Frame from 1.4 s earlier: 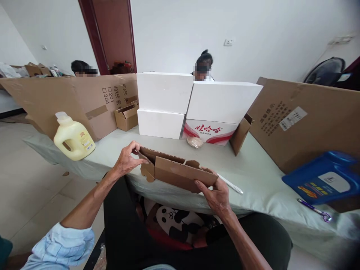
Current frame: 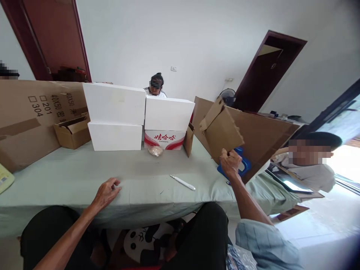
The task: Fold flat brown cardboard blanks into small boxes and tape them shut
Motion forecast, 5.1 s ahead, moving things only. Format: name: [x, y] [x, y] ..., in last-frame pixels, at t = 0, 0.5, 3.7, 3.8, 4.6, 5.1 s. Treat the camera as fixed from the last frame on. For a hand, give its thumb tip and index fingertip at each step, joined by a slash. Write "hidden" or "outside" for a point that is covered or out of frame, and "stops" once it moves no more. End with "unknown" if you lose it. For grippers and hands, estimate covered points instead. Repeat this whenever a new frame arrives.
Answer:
small brown cardboard box: [222, 131] [200, 134] [189, 139] stops
small brown cardboard box: [73, 133] [73, 133] [66, 160] [80, 165] [142, 182] [141, 184]
left hand: [119, 187]/[119, 185] [122, 189]/[121, 191] [41, 175]/[37, 178] [54, 181]/[51, 183] [96, 205]/[106, 176] [113, 205]/[115, 176]
right hand: [223, 149]/[222, 155] [198, 143]/[200, 146] [180, 171]/[180, 173] [175, 171]/[176, 170] [154, 177]/[151, 175] [161, 168]/[151, 179]

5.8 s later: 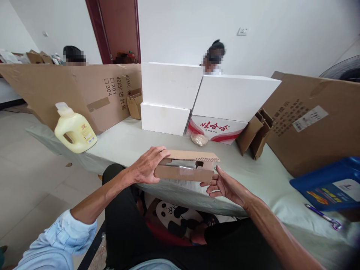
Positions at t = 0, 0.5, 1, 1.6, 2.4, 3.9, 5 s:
small brown cardboard box: [186, 167] [184, 166] [179, 165] [179, 164] [183, 164] [159, 155] [160, 154]
strip of clear tape: [186, 171] [185, 155] [184, 161] [182, 168] [182, 166] [203, 138] hidden
left hand: [159, 176]/[172, 154] [161, 175]/[168, 147] [164, 175]/[171, 149] [167, 173]/[167, 148] [169, 162]/[175, 153] [146, 165]/[152, 147] [146, 165]/[153, 146]
right hand: [213, 164]/[201, 179] [199, 164]/[200, 151] [186, 157]/[186, 156] [190, 170]/[185, 173] [188, 168]/[183, 170] [205, 137]/[207, 139] [203, 139]/[200, 139]

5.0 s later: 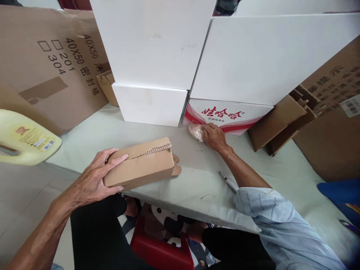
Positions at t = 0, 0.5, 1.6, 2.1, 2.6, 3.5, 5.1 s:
small brown cardboard box: [141, 164] [142, 169] [161, 206] [163, 206] [174, 191] [189, 182] [191, 191]
left hand: [120, 182]/[127, 155] [120, 186]/[124, 157] [121, 222]/[149, 193] [126, 222]/[130, 191] [144, 178]/[120, 153] [142, 168]/[142, 150] [142, 189]/[139, 176]
right hand: [203, 130]/[200, 129] [204, 133]/[203, 125] [179, 235]/[182, 240] [199, 236]/[197, 223] [217, 218]/[223, 203] [230, 223]/[231, 224] unknown

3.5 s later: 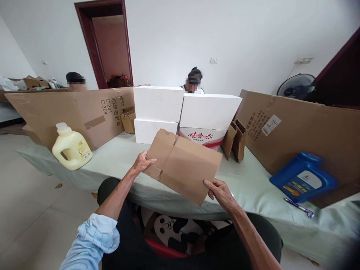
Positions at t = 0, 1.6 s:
small brown cardboard box: [183, 166] [186, 179]
left hand: [158, 159]/[155, 154] [155, 179]/[151, 174]

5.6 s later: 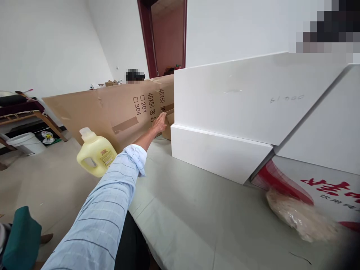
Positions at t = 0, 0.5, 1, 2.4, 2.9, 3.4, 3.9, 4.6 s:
small brown cardboard box: [168, 124] [166, 124] [148, 157] outside outside outside outside outside
left hand: [166, 125]/[166, 114] [164, 127]/[166, 128] [122, 172]/[126, 174] outside outside outside outside/[174, 242] outside

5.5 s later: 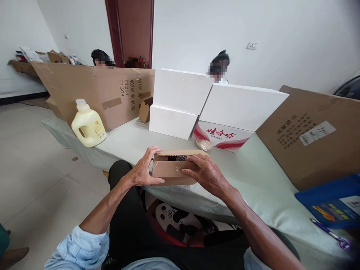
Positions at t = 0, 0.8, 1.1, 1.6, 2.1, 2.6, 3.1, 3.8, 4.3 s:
strip of clear tape: [181, 161] [179, 159] [179, 165] [178, 158] [177, 156] [176, 156] [172, 193] [171, 159] [170, 154]
left hand: [162, 181]/[162, 150] [162, 180]/[166, 155] [163, 176]/[165, 153] [164, 174]/[171, 151] [165, 174]/[170, 154] [165, 176]/[170, 154] [165, 176]/[168, 149] [162, 179]/[161, 146] [158, 164]/[157, 161]
right hand: [183, 166]/[185, 165] [185, 160]/[183, 163] [185, 166]/[180, 167] [182, 157]/[179, 161] [182, 154]/[180, 156] [181, 155]/[178, 158] [184, 194]/[175, 195] [172, 160]/[173, 165] [175, 152]/[177, 159]

